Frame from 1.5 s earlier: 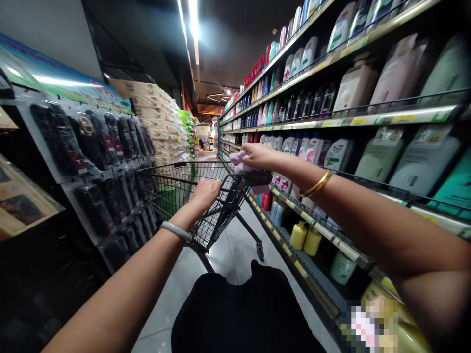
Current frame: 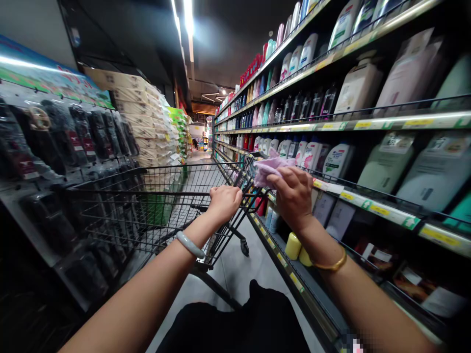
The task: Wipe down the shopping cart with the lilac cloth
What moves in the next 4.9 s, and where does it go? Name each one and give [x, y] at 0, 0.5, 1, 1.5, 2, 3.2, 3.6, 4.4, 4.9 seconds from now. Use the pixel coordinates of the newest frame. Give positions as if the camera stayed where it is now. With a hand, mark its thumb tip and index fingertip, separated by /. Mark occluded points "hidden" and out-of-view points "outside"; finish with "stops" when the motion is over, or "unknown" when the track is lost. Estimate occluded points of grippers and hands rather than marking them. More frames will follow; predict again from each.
lilac cloth: [269, 171] [268, 184] [272, 176] [272, 175] [255, 197] [248, 213] [247, 223] [235, 228] [250, 218]
black wire shopping cart: [173, 211] [178, 208] [184, 203] [198, 200] [204, 210] [214, 206] [215, 204] [211, 211] [215, 213]
left hand: [240, 191]/[238, 201] [250, 192]/[248, 196] [258, 189]/[254, 187] [256, 187]/[257, 189] [243, 188]/[228, 192] [241, 183]/[228, 184] [208, 187]/[197, 194] [224, 192]/[216, 196] [232, 195]/[226, 198]
right hand: [271, 185]/[262, 181] [267, 194]/[257, 188] [274, 190]/[267, 181] [272, 191]/[268, 180] [255, 207]/[250, 197] [248, 220]/[246, 214] [244, 226]/[248, 222] [239, 224]/[243, 221] [255, 205]/[258, 207]

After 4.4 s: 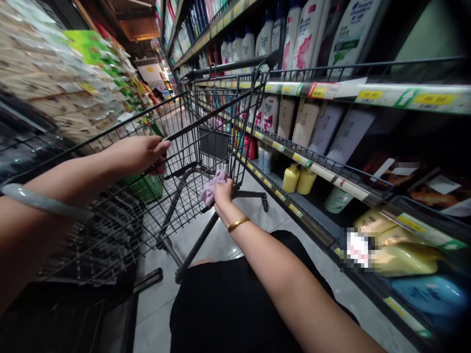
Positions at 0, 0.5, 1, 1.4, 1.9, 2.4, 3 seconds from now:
lilac cloth: [213, 187] [226, 172] [230, 147] [231, 139] [213, 142] [198, 137] [207, 158]
black wire shopping cart: [162, 181] [162, 185] [161, 191] [150, 198] [138, 212] [135, 218] [134, 219]
left hand: [170, 148]/[162, 158] [181, 150]/[175, 157] [188, 154]/[182, 160] [193, 156]/[186, 161] [192, 161]/[195, 161] [184, 172]/[188, 169] [168, 185]/[181, 195]
right hand: [217, 182]/[221, 176] [228, 153]/[233, 155] [231, 144]/[234, 133] [231, 146]/[228, 132] [219, 153]/[212, 140] [211, 156]/[201, 145] [209, 165]/[207, 154]

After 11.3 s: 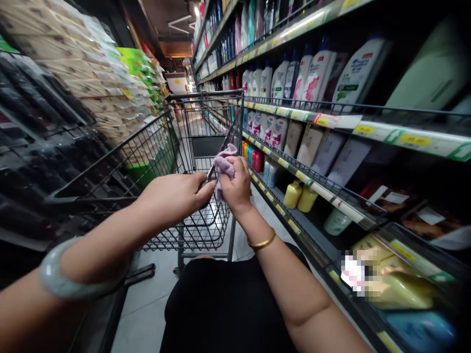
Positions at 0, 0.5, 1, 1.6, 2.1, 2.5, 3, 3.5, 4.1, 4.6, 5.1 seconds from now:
lilac cloth: [224, 166] [237, 171] [244, 190] [244, 168] [242, 190] [243, 181] [248, 191] [259, 178] [267, 169] [264, 176] [272, 178]
black wire shopping cart: [184, 176] [180, 167] [193, 163] [193, 162] [193, 162] [193, 164] [192, 166] [200, 166] [200, 169] [201, 166] [207, 162]
left hand: [214, 183]/[198, 190] [223, 173]/[213, 184] [236, 164]/[224, 176] [237, 165]/[223, 176] [236, 165]/[223, 177] [236, 165]/[223, 176] [244, 161]/[230, 173] [251, 158]/[234, 166] [252, 162]/[230, 173] [262, 156]/[241, 166] [261, 154]/[243, 166]
right hand: [227, 174]/[224, 164] [236, 178]/[234, 169] [247, 182]/[244, 175] [244, 176]/[243, 167] [243, 188]/[240, 182] [243, 186]/[240, 180] [249, 184]/[247, 178] [262, 176]/[259, 168] [271, 172]/[270, 162] [272, 177]/[273, 168] [275, 175]/[278, 165]

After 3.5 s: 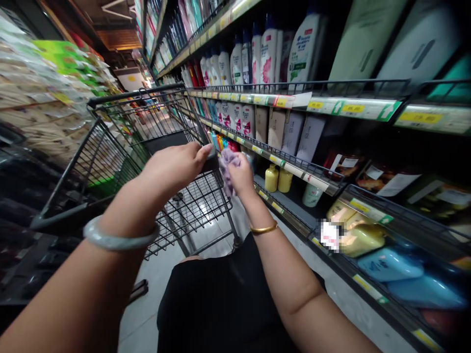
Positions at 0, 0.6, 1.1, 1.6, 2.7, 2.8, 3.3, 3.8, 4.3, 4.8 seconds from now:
lilac cloth: [228, 168] [233, 157] [234, 165] [240, 166] [249, 169] [247, 170] [246, 174] [238, 167] [218, 160] [223, 167]
black wire shopping cart: [155, 167] [157, 170] [159, 167] [165, 162] [170, 163] [171, 163] [170, 158] [170, 156] [166, 156] [164, 158]
left hand: [210, 148]/[198, 160] [213, 153]/[196, 168] [223, 145]/[207, 159] [221, 143]/[209, 159] [224, 146]/[214, 155] [225, 145]/[216, 154] [215, 154]/[201, 161] [188, 166]/[184, 180] [199, 163]/[194, 177] [201, 163]/[193, 179]
right hand: [230, 165]/[227, 158] [237, 159]/[234, 149] [241, 164]/[240, 155] [243, 162]/[244, 151] [249, 167]/[252, 158] [250, 166]/[253, 157] [248, 165]/[250, 158] [239, 163]/[242, 154] [226, 161]/[227, 150] [231, 165]/[234, 156]

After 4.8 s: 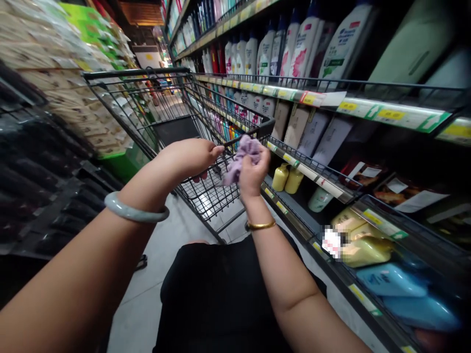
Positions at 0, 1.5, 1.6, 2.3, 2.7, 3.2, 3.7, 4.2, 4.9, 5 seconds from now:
lilac cloth: [242, 158] [250, 165] [243, 163] [257, 164] [258, 162] [263, 164] [261, 169] [262, 163] [281, 160] [280, 160]
black wire shopping cart: [188, 139] [185, 135] [185, 133] [194, 134] [186, 135] [185, 132] [193, 131] [186, 133] stops
left hand: [223, 150]/[211, 165] [243, 141]/[232, 158] [245, 139]/[235, 152] [234, 135]/[216, 153] [244, 131]/[230, 144] [255, 127]/[243, 139] [232, 131]/[220, 139] [221, 134]/[206, 144] [242, 143]/[216, 153] [241, 144]/[216, 154]
right hand: [250, 157]/[254, 148] [251, 163]/[255, 156] [246, 161]/[250, 153] [262, 160]/[265, 154] [263, 159]/[267, 153] [265, 159]/[270, 154] [265, 161]/[268, 157] [264, 159]/[267, 152] [279, 158]/[280, 154] [278, 158]/[279, 154]

